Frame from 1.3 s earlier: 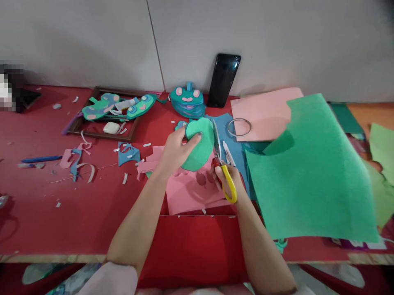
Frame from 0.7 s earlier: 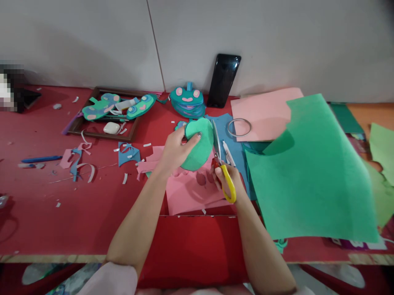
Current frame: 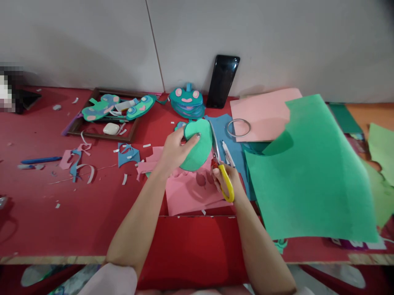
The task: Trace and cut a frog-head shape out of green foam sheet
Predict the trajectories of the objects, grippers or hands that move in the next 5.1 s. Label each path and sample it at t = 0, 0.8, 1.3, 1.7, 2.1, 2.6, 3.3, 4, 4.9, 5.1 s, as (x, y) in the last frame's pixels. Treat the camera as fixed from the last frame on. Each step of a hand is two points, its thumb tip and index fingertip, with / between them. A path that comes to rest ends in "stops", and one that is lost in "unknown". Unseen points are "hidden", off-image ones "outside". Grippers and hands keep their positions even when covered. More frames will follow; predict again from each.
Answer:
light green foam cutout: (198, 145) (189, 149) stops
left hand: (199, 135)/(198, 134) (193, 138)/(195, 137) (194, 138)/(194, 138) (194, 138)/(195, 138) (193, 137)/(194, 138) (195, 138)/(196, 138) (192, 137)/(192, 139) (195, 137)/(195, 137) stops

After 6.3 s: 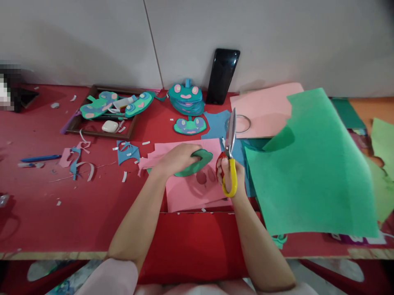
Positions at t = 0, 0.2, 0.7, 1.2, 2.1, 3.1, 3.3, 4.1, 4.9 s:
light green foam cutout: (197, 162) (200, 160) (203, 154) (195, 154) (195, 154) (195, 154) (195, 154) (196, 156) (198, 152)
scissors with yellow and red handles: (228, 156) (227, 155) (229, 155) (224, 157) (173, 145) (128, 151) (128, 152) (138, 147) (138, 147)
left hand: (199, 157)/(201, 159) (200, 156)/(203, 158) (202, 152)/(207, 139) (221, 143)/(225, 147) (174, 134)/(175, 141) (142, 134)/(150, 132) (144, 135)/(153, 130) (179, 149)/(177, 149) (183, 147)/(181, 145)
right hand: (220, 158)/(222, 169) (221, 158)/(220, 168) (226, 154)/(219, 166) (213, 161)/(214, 172) (203, 163)/(198, 162) (205, 163)/(201, 163) (206, 163)/(201, 164) (208, 158)/(205, 160) (211, 152)/(211, 152)

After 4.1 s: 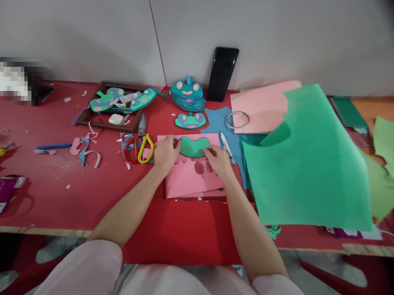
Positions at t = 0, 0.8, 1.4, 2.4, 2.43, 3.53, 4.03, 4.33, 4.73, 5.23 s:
light green foam cutout: (195, 147) (195, 142) (197, 138) (194, 143) (195, 143) (185, 144) stops
thin roll of tape: (238, 120) (238, 120) (238, 120) (238, 120) (238, 120) hidden (219, 133) (225, 134) (229, 130) (221, 133)
white utility knife: (226, 146) (226, 146) (226, 146) (224, 141) (223, 141) (217, 113) stops
left hand: (179, 141)/(177, 141) (182, 138)/(181, 137) (190, 146)/(190, 139) (185, 148)/(190, 146) (185, 148)/(190, 146) (193, 153)/(195, 151) (177, 190)/(193, 182) (177, 194)/(184, 189) (207, 148)/(207, 152) (203, 144)/(204, 145)
right hand: (206, 150)/(203, 152) (208, 144)/(209, 145) (210, 142)/(210, 147) (226, 139)/(228, 138) (225, 142)/(228, 140) unknown

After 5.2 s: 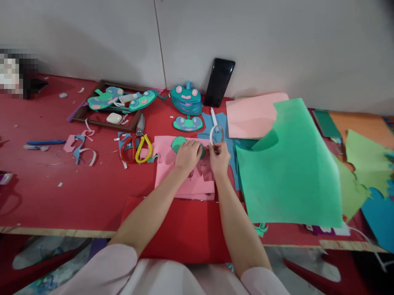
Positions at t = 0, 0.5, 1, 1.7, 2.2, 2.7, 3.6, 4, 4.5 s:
thin roll of tape: (217, 137) (218, 130) (207, 135) (208, 133) (215, 140) (212, 137) (205, 138) (205, 136) (211, 133)
left hand: (200, 147)/(201, 148) (199, 146)/(199, 146) (203, 141)/(204, 137) (202, 140)/(206, 143) (209, 155)/(217, 153) (203, 148)/(210, 150) (200, 140)/(203, 137) (197, 137)/(200, 135) (196, 137)/(195, 132)
right hand: (211, 145)/(213, 146) (211, 143)/(214, 143) (202, 145)/(206, 146) (217, 144)/(212, 144) (218, 143)/(213, 149) (213, 145)/(210, 150) (201, 148)/(201, 151) (201, 144)/(199, 146) (208, 140)/(205, 140)

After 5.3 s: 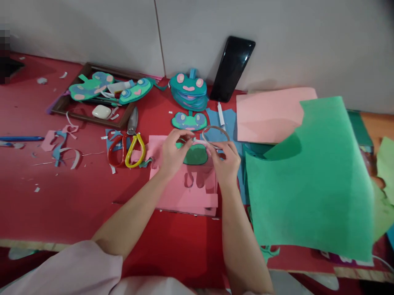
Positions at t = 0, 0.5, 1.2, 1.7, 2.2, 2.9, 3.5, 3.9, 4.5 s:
light green foam cutout: (194, 154) (194, 154) (187, 148) (187, 148) (186, 148) (202, 136) (206, 142) (196, 142) (200, 151)
thin roll of tape: (215, 138) (227, 138) (228, 137) (227, 137) (228, 136) (232, 134) (233, 140) (243, 133) (242, 137)
left hand: (193, 139)/(194, 136) (181, 134)/(184, 134) (199, 163)/(199, 157) (199, 163)/(199, 160) (196, 162)/(199, 160) (190, 140)/(187, 142) (193, 140)/(189, 132) (185, 143)/(186, 133) (190, 150)/(193, 139)
right hand: (211, 146)/(209, 145) (221, 145)/(220, 144) (226, 143)/(225, 143) (224, 143)/(224, 143) (224, 142)/(224, 142) (238, 141)/(235, 146) (230, 142)/(237, 150) (247, 144)/(238, 145) (242, 143)/(243, 142)

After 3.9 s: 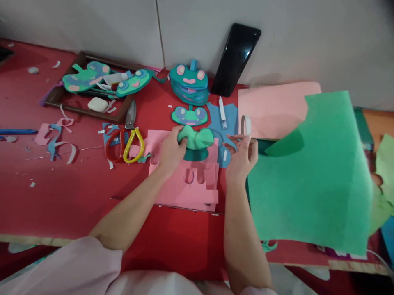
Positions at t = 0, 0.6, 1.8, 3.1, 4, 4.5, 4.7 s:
light green foam cutout: (197, 138) (201, 146) (201, 145) (201, 144) (200, 143) (197, 142) (197, 142)
thin roll of tape: (246, 128) (245, 132) (226, 136) (229, 137) (226, 134) (227, 136) (227, 137)
left hand: (186, 139)/(187, 128) (190, 145)/(193, 134) (196, 137)/(194, 138) (186, 140)/(186, 141) (188, 141)/(192, 133) (202, 156)/(208, 148) (204, 156)/(210, 146)
right hand: (250, 140)/(240, 140) (245, 138)/(246, 138) (221, 139)/(226, 138) (219, 144)/(211, 136) (217, 145)/(211, 136) (219, 144)/(216, 136) (218, 146)/(216, 140)

